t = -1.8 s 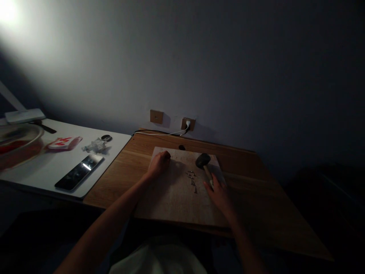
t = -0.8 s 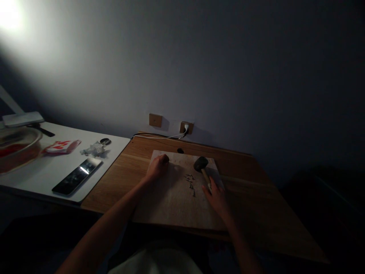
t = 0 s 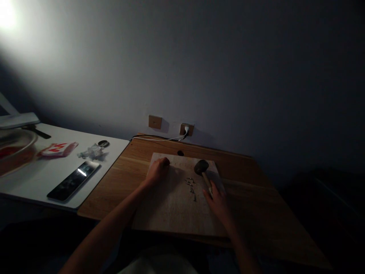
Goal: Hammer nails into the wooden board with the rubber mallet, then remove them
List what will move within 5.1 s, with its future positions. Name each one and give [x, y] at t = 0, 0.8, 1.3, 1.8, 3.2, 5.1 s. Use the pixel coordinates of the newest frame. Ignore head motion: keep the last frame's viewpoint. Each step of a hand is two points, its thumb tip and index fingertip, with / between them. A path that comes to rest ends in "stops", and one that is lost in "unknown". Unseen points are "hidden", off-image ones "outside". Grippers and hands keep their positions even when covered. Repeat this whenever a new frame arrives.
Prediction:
rubber mallet with pale handle: [208, 184] [208, 183] [208, 185] [213, 185] [190, 174] [182, 172]
left hand: [166, 167]/[169, 165] [166, 166]/[168, 166] [165, 166]/[168, 165] [165, 166]/[167, 165] [162, 161]/[164, 161] [161, 163]/[166, 155]
right hand: [205, 189]/[208, 181] [205, 189]/[208, 181] [206, 189]/[207, 181] [211, 184]/[209, 182] [187, 177]/[187, 170] [180, 173]/[179, 167]

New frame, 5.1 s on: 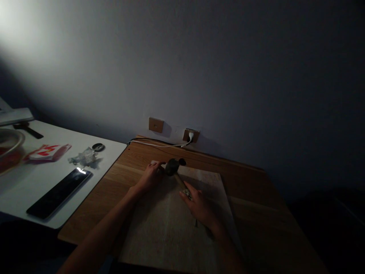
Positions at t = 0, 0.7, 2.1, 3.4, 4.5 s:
rubber mallet with pale handle: [184, 188] [205, 194] stops
left hand: [161, 173]/[166, 164] [188, 204]/[193, 205] [169, 174]/[172, 174] [188, 200]/[193, 200] [174, 175]/[179, 173]
right hand: [180, 190]/[180, 181] [201, 194]/[200, 187] [201, 196]/[199, 187] stops

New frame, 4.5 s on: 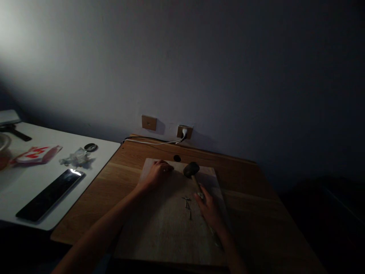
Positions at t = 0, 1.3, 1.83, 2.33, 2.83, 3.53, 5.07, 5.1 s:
rubber mallet with pale handle: [200, 191] [186, 186] [203, 193] [203, 194] [203, 194] [203, 193] [208, 195] [208, 195]
left hand: [169, 172]/[173, 170] [167, 172]/[173, 161] [185, 200]/[190, 197] [184, 196]/[187, 197] [173, 171]/[177, 171] [174, 172]/[177, 172] [181, 172]/[183, 173] [180, 172]/[183, 173]
right hand: [195, 192]/[195, 185] [182, 189]/[183, 180] [198, 195]/[197, 186] [199, 194]/[197, 186] [198, 194]/[197, 186] [198, 193]/[197, 186] [203, 196]/[202, 188] [203, 196]/[202, 189]

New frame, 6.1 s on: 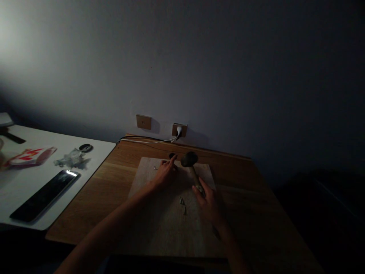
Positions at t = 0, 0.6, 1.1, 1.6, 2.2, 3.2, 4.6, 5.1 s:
rubber mallet with pale handle: [199, 183] [205, 192] [206, 193] [209, 193] [209, 193] [206, 185] [214, 196] [209, 189]
left hand: [174, 171]/[178, 156] [181, 197]/[187, 197] [181, 196]/[188, 194] [181, 171]/[186, 171] [182, 170]/[184, 171] [182, 175]/[184, 164] [188, 171]/[192, 167] [187, 178]/[190, 165]
right hand: [193, 186]/[194, 176] [200, 193]/[199, 185] [202, 193]/[201, 186] [205, 192]/[203, 191] [204, 192]/[202, 191] [201, 186]/[201, 178] [209, 195]/[207, 190] [204, 189]/[204, 182]

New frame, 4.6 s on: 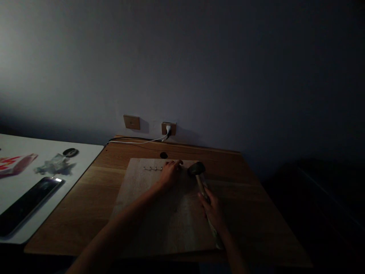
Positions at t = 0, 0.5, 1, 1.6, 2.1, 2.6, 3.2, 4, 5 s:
rubber mallet with pale handle: [204, 192] [199, 185] [203, 190] [208, 196] [207, 194] [206, 184] [209, 203] [184, 211] [192, 213]
square wooden board: [161, 202] [161, 202] [161, 202] [161, 202] [161, 202] [161, 202] [161, 202] [161, 202] [227, 193]
left hand: [179, 169]/[183, 165] [177, 176]/[180, 163] [176, 216]/[175, 217] [187, 169]/[190, 169] [187, 169]/[190, 166] [186, 170]/[189, 162] [188, 171]/[189, 161] unknown
right hand: [198, 191]/[198, 187] [194, 186]/[195, 179] unknown

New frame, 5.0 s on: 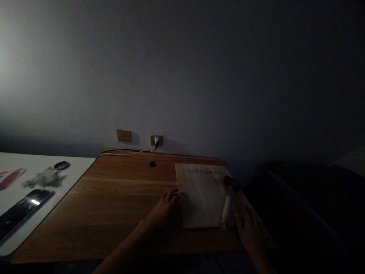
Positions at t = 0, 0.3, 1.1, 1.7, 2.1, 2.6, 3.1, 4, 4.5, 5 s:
square wooden board: [209, 194] [209, 194] [206, 193] [163, 205] [164, 208] stops
left hand: [177, 209]/[183, 199] [173, 203]/[177, 200] [186, 219]/[187, 206] [131, 196]/[135, 192] [145, 175]/[150, 174] [148, 175]/[151, 176] [154, 164]/[155, 169] [153, 165]/[154, 169] [152, 176]/[151, 180] unknown
right hand: [236, 216]/[238, 207] [239, 218]/[241, 211] [248, 219]/[246, 213] [211, 199]/[209, 194] [179, 174]/[181, 174] [178, 176]/[174, 177] [174, 174]/[169, 175] [166, 173]/[161, 174] [161, 175]/[157, 178] [148, 185]/[143, 186]

